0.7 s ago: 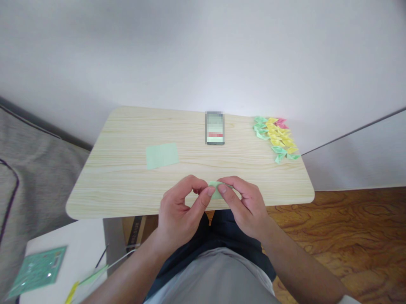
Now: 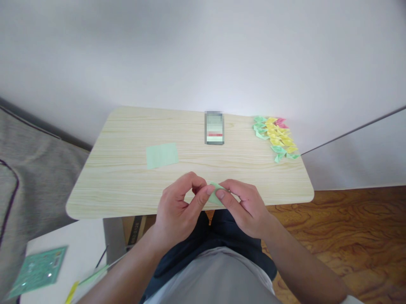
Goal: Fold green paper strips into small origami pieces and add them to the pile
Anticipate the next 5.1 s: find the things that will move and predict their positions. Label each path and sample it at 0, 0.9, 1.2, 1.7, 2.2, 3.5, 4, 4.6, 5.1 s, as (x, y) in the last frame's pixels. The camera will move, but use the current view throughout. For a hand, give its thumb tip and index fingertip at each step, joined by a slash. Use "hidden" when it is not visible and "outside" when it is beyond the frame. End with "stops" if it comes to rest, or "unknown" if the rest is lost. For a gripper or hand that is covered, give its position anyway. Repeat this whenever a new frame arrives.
folded light green origami paper: (215, 193) (222, 177) (228, 177) (221, 180) (223, 193) (223, 191) (222, 195) stops
left hand: (210, 190)/(206, 195) (211, 193)/(207, 181) (215, 194)/(219, 188) (212, 188)/(209, 189) (212, 188)/(210, 185) (217, 191)/(215, 195) stops
right hand: (219, 194)/(212, 199) (225, 188)/(220, 186) (227, 184)/(223, 187) (223, 188)/(221, 189) (223, 188)/(223, 182) (227, 184)/(232, 182) (227, 186)/(227, 182) (227, 190)/(227, 185) (227, 189)/(225, 189)

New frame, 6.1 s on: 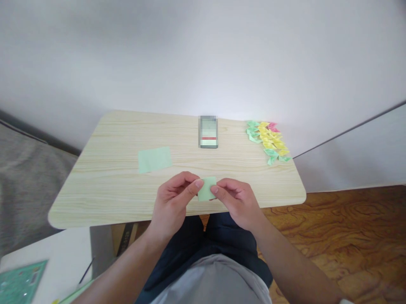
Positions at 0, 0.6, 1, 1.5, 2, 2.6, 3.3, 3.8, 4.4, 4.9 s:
folded light green origami paper: (206, 189) (207, 185) (217, 204) (215, 200) (213, 191) (213, 189) (205, 179) (207, 182) stops
left hand: (203, 182)/(203, 188) (201, 179)/(202, 186) (214, 195)/(212, 201) (213, 194)/(212, 198) (208, 189)/(206, 191) (207, 184)/(207, 180) (201, 180)/(202, 171) (198, 193)/(206, 191) (197, 195)/(204, 194) (199, 199)/(208, 192)
right hand: (215, 190)/(211, 196) (217, 192)/(212, 204) (223, 193)/(221, 200) (224, 191)/(219, 197) (220, 192)/(217, 194) (210, 179)/(211, 183) (214, 188)/(208, 189) (217, 190)/(214, 189) (213, 186)/(215, 187) (214, 186)/(216, 187)

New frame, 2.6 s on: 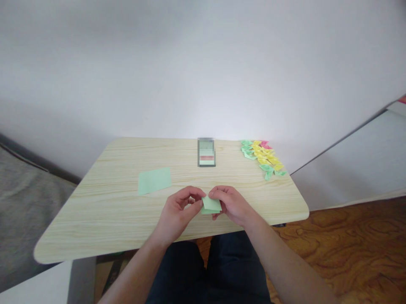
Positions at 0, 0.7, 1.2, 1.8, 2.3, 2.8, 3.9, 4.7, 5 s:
folded light green origami paper: (211, 205) (204, 197) (205, 200) (203, 201) (202, 200) (205, 201) (208, 214) stops
left hand: (205, 200)/(205, 197) (199, 199)/(200, 189) (196, 213)/(204, 210) (195, 215)/(203, 213) (197, 219)/(206, 211) (198, 222)/(206, 213) (203, 237)/(210, 226) (205, 234)/(212, 228) (206, 230)/(209, 228)
right hand: (208, 195)/(209, 200) (213, 206)/(206, 207) (215, 208)/(212, 207) (212, 204)/(214, 205) (212, 204)/(215, 206) (213, 204)/(216, 201) (214, 210)/(212, 210) (215, 220)/(212, 219) (214, 224)/(212, 220)

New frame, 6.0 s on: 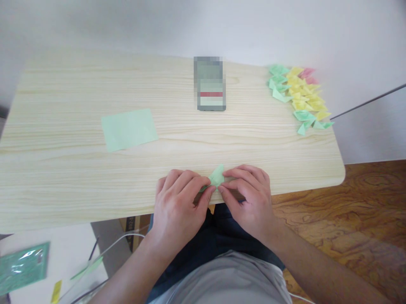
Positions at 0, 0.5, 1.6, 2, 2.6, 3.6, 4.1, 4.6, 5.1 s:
folded light green origami paper: (217, 177) (217, 178) (215, 181) (215, 183) (215, 181) (215, 183) (213, 185) (210, 182) (206, 182)
left hand: (211, 188)/(209, 187) (207, 191)/(212, 181) (204, 197)/(212, 189) (202, 199)/(211, 190) (204, 202)/(214, 193) (203, 202)/(212, 193) (200, 191)/(209, 187) (200, 186)/(205, 180) (197, 187)/(201, 181)
right hand: (223, 188)/(223, 188) (224, 188)/(222, 185) (222, 189)/(216, 181) (223, 191)/(216, 181) (221, 190)/(216, 181) (218, 196)/(215, 181) (221, 193)/(217, 186) (214, 188)/(213, 177) (213, 181)/(215, 184)

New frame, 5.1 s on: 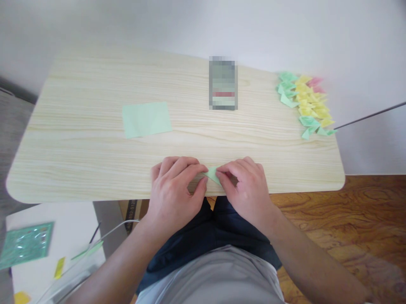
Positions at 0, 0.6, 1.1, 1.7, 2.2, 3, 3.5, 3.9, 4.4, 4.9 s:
folded light green origami paper: (212, 174) (211, 174) (212, 174) (213, 174) (213, 175) (215, 178) (218, 190) (221, 180) (227, 137) (221, 120)
left hand: (204, 178)/(207, 172) (203, 180)/(206, 177) (201, 185)/(211, 178) (198, 195)/(213, 182) (204, 194)/(216, 183) (205, 194)/(217, 184) (205, 199)/(213, 195) (210, 194)/(218, 194) (218, 126)/(223, 113) (215, 121)/(211, 110)
right hand: (219, 174)/(220, 177) (218, 174)/(220, 174) (219, 175)/(218, 174) (219, 177)/(219, 178) (221, 180)/(218, 178) (223, 185)/(217, 174) (227, 201)/(216, 196) (232, 190)/(224, 188) (234, 137)/(239, 129) (226, 117)/(224, 103)

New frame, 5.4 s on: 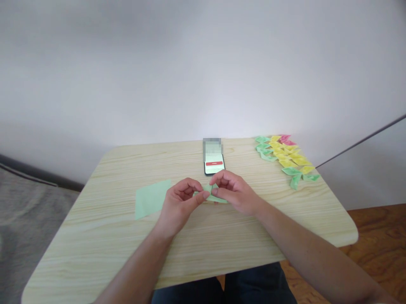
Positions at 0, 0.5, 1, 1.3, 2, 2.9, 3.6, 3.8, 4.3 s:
folded light green origami paper: (214, 194) (208, 186) (210, 189) (208, 189) (208, 190) (210, 193) stops
left hand: (209, 193)/(201, 193) (207, 190)/(199, 190) (207, 191)/(203, 188) (203, 189)/(200, 187) (205, 191)/(203, 189) (206, 192)/(206, 190) (205, 192)/(203, 188) (203, 191)/(201, 188) (200, 191)/(200, 191)

